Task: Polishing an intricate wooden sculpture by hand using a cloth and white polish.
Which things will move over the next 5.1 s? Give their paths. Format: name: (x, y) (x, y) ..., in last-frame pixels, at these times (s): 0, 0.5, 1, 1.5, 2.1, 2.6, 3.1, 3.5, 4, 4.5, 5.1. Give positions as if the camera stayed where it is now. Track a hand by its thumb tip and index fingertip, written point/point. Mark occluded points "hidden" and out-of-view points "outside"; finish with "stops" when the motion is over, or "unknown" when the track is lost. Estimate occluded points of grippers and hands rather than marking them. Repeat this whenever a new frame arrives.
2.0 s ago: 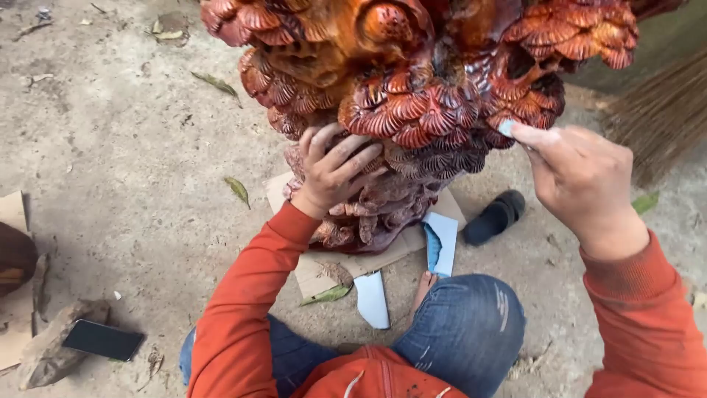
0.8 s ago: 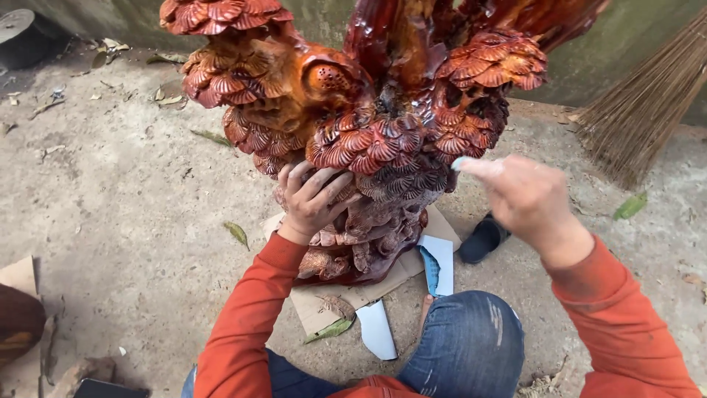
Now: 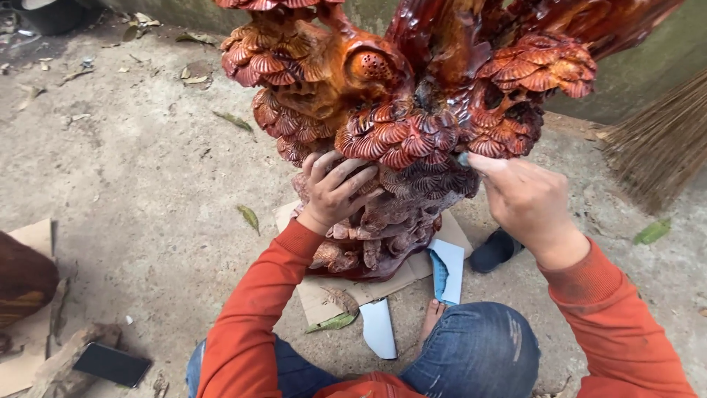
small light-blue piece of polishing cloth or sandpaper: (464, 159) (454, 152) (473, 160) (476, 157) (469, 162) (459, 162) (482, 161) hidden hidden hidden hidden
left hand: (378, 193)/(376, 170) (372, 194)/(363, 168) (369, 189)/(365, 159) (300, 223)/(302, 199) (122, 367)/(118, 356) (355, 194)/(360, 175) (366, 195)/(359, 171) stops
right hand: (485, 170)/(473, 158) (480, 156)/(460, 147) (499, 165)/(480, 156) (510, 165)/(481, 151) (507, 164)/(477, 157) (484, 170)/(472, 161) (505, 169)/(494, 158) (499, 178)/(499, 172) (486, 173)/(484, 175) (481, 195)/(476, 186) (503, 173)/(506, 160)

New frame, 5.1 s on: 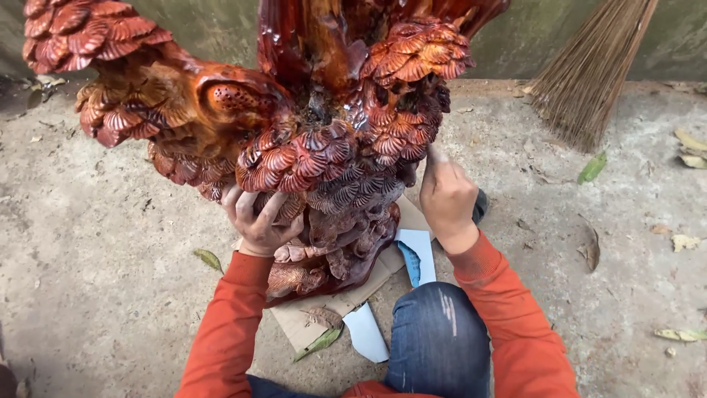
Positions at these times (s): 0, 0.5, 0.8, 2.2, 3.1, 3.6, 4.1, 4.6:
right hand: (431, 163)/(431, 150) (413, 167)/(419, 166) (413, 168)/(414, 163) (417, 190)/(420, 192) (428, 153)/(426, 151) (432, 153)/(431, 157) (428, 154)/(427, 155) (439, 146)/(432, 147)

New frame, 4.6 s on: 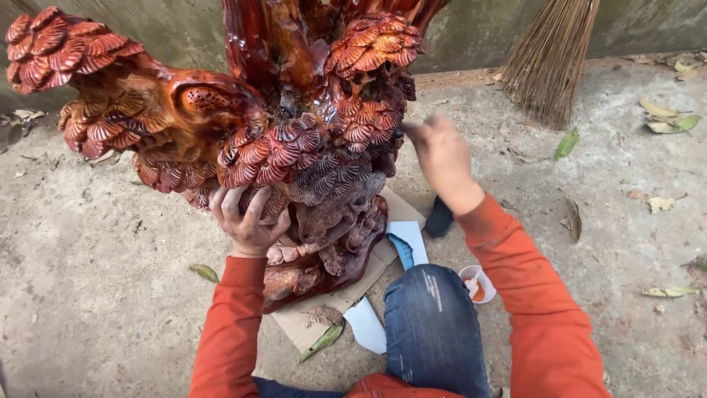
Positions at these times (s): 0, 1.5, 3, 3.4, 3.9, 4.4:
right hand: (410, 132)/(404, 133) (413, 136)/(400, 125) (401, 132)/(404, 133) (401, 123)/(396, 119) (406, 133)/(403, 123) (401, 125)/(397, 132)

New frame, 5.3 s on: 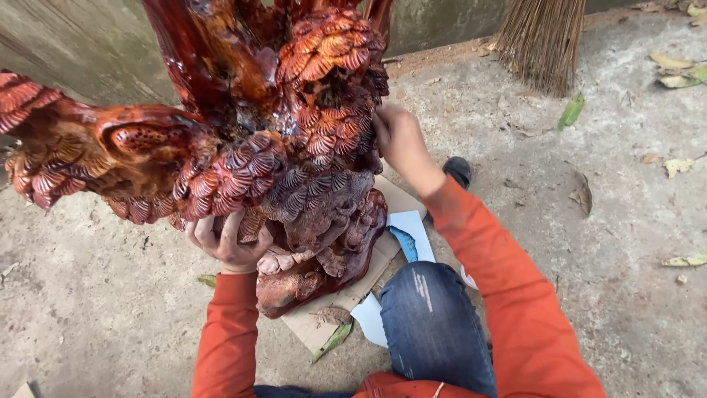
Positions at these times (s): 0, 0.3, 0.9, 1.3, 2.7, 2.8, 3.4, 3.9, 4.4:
right hand: (375, 118)/(374, 125) (373, 115)/(371, 121) (369, 137)/(368, 136) (369, 141)/(369, 143) (346, 190)/(337, 188) (349, 187)/(343, 183) (370, 146)/(368, 135) (379, 129)/(376, 127) (384, 142)/(383, 153)

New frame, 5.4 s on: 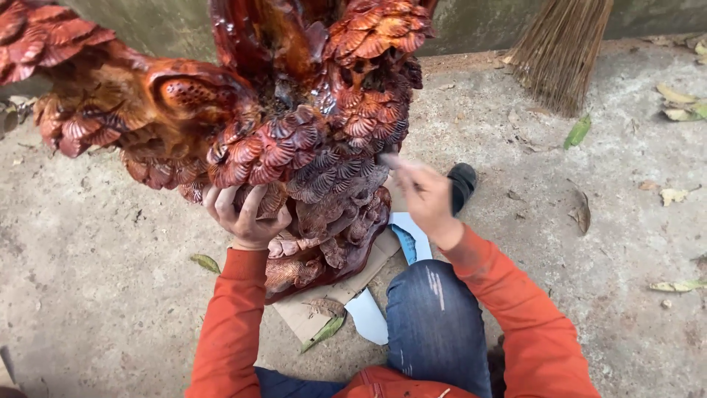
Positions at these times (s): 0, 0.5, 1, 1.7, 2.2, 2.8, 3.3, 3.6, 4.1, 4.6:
small light-blue piece of polishing cloth or sandpaper: (381, 159) (381, 150) (380, 143) (380, 142) (396, 138) (379, 129) (380, 131) (375, 130) (396, 131) (381, 131)
right hand: (396, 168)/(381, 158) (419, 134)/(410, 122) (401, 154)/(387, 147) (403, 152)/(390, 144) (412, 154)/(403, 144) (387, 127)/(387, 125) (393, 130)/(386, 128) (387, 127)/(377, 124) (405, 134)/(400, 128) (388, 122)/(385, 126)

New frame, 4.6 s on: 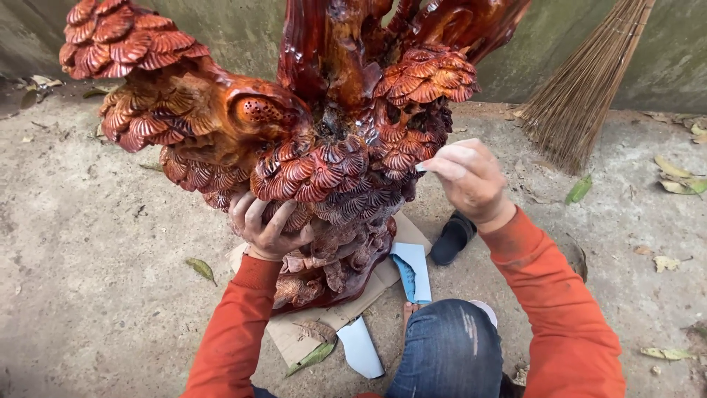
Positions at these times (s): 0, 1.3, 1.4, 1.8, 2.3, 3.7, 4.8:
small light-blue piece of polishing cloth or sandpaper: (420, 167) (416, 161) (420, 179) (413, 173) (393, 153) (401, 148) (425, 157)
right hand: (428, 160)/(424, 163) (421, 164)/(418, 165) (418, 181)/(420, 182) (419, 174)/(413, 171) (401, 156)/(398, 153) (407, 152)/(407, 149) (431, 157)/(426, 154)

